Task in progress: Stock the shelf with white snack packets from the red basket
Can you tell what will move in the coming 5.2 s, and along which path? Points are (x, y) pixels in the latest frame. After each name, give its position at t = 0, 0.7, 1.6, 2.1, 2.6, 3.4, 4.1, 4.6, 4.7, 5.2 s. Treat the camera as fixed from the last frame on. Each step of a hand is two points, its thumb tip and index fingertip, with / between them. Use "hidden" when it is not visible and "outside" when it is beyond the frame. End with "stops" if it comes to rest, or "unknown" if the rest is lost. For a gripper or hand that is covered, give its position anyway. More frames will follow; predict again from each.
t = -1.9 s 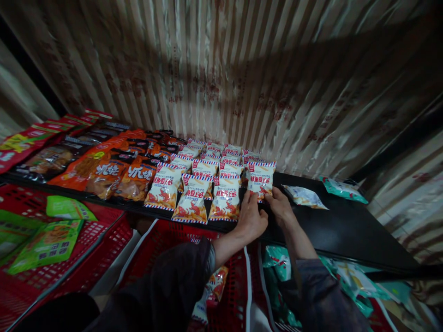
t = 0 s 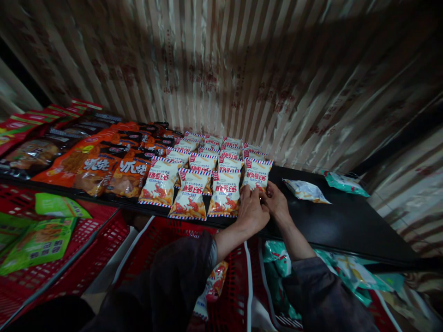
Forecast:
white snack packet with striped edges: hidden hidden (193, 259) (193, 259) (197, 262) (183, 290) (222, 253) (217, 208) (214, 201) (209, 205)
left hand: (262, 208)/(260, 192) (263, 209)/(264, 195) (204, 303)/(221, 284) unknown
right hand: (258, 192)/(261, 182) (258, 191)/(264, 180) (208, 289)/(199, 269) (207, 290)/(203, 270) (198, 292)/(194, 273) (215, 255)/(219, 270) (243, 217)/(240, 216) (244, 219)/(241, 207) (237, 224)/(235, 218) (218, 235)/(222, 238)

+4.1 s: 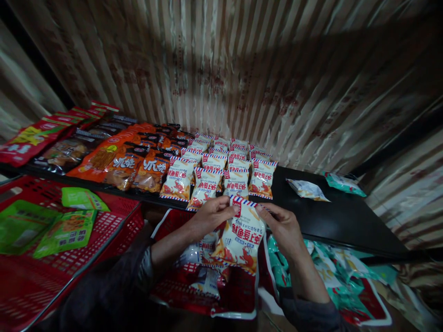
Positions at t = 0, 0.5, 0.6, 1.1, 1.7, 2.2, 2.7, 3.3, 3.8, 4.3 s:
white snack packet with striped edges: (240, 234) (234, 200) (232, 194) (228, 197) (233, 191) (236, 194) (256, 215) (266, 213) (264, 212) (249, 184)
left hand: (244, 209)/(238, 212) (223, 181)/(220, 188) (219, 178)/(215, 184) (211, 174)/(208, 183) (230, 186)/(229, 182) (238, 198)/(233, 188) (255, 223)/(251, 213) (250, 219)/(256, 212) (252, 220)/(253, 222) (240, 199)/(238, 193)
right hand: (255, 208)/(250, 208) (255, 210)/(250, 201) (249, 214)/(246, 211) (234, 222)/(235, 226) (235, 218)/(237, 219) (265, 205)/(253, 198) (270, 203)/(263, 204) (280, 197)/(274, 197) (283, 196)/(273, 197) (256, 207)/(254, 200)

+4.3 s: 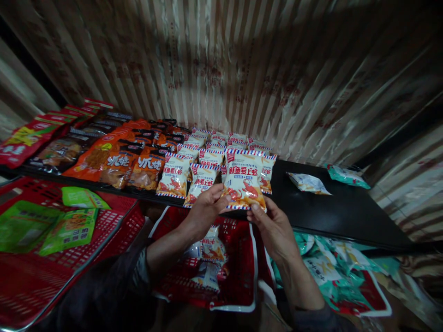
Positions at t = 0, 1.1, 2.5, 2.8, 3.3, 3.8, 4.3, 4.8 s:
white snack packet with striped edges: (244, 180) (246, 179) (242, 213) (248, 218) (251, 216) (247, 207) (238, 196) (234, 193)
left hand: (236, 196)/(234, 189) (230, 194)/(224, 173) (239, 216)/(244, 204) (248, 220)/(252, 209) (250, 221)/(252, 215) (244, 214)/(248, 204) (237, 200)/(238, 194) (232, 195)/(233, 191)
right hand: (252, 203)/(252, 196) (253, 208)/(256, 195) (260, 201)/(254, 194) (268, 197)/(264, 195) (270, 194)/(264, 193) (257, 199)/(254, 194) (254, 202)/(258, 187) (251, 205)/(251, 197)

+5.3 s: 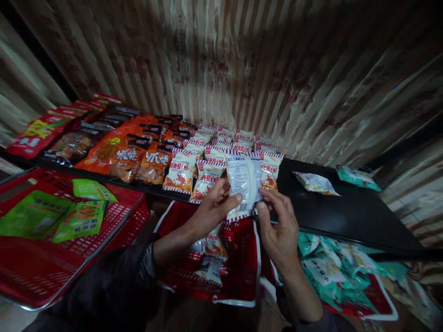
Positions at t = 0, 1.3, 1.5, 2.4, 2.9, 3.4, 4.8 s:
white snack packet with striped edges: (244, 186) (257, 191) (258, 194) (275, 183) (287, 185) (279, 182) (270, 180)
left hand: (245, 196)/(241, 184) (248, 202)/(250, 193) (251, 209)/(250, 199) (260, 206)/(256, 189) (275, 212)/(277, 192) (266, 212)/(267, 190) (270, 201)/(268, 180)
right hand: (261, 205)/(258, 192) (267, 202)/(260, 191) (269, 202)/(256, 196) (277, 200)/(287, 180) (289, 196)/(295, 184) (282, 193)/(288, 183) (278, 190)/(284, 180)

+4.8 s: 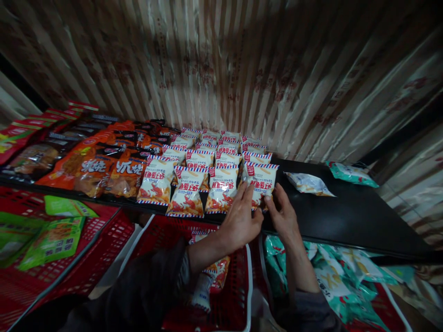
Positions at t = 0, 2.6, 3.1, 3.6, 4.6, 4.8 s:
white snack packet with striped edges: (259, 184) (242, 195) stops
white snack packet with striped edges: (211, 258) (197, 257) (199, 256) (199, 269) (163, 239) (169, 235)
right hand: (266, 196)/(274, 184) (210, 246)/(210, 242) (204, 246)/(206, 243) (207, 250)/(210, 252) (210, 235)/(219, 202) (202, 239)/(211, 206)

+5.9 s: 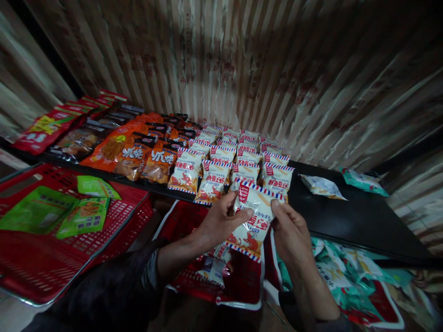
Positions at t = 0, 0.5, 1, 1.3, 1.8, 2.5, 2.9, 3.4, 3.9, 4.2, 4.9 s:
white snack packet with striped edges: (252, 219) (270, 216) (271, 219) (250, 192) (247, 191) (251, 188) (252, 188) (249, 188) (244, 192) (240, 196) (247, 196)
left hand: (259, 212)/(255, 202) (267, 229)/(266, 214) (268, 228)/(265, 217) (249, 199)/(250, 194) (243, 192)/(246, 193) (251, 203)/(250, 192) (247, 201)/(249, 199) (244, 193)/(241, 190) unknown
right hand: (271, 202)/(263, 204) (289, 195)/(284, 195) (289, 194)/(284, 194) (277, 197)/(265, 191) (261, 204)/(260, 195) (265, 201)/(264, 193) (260, 204)/(264, 189) (257, 206)/(261, 188) (253, 210)/(258, 188) (249, 215)/(253, 194) (254, 222)/(258, 198)

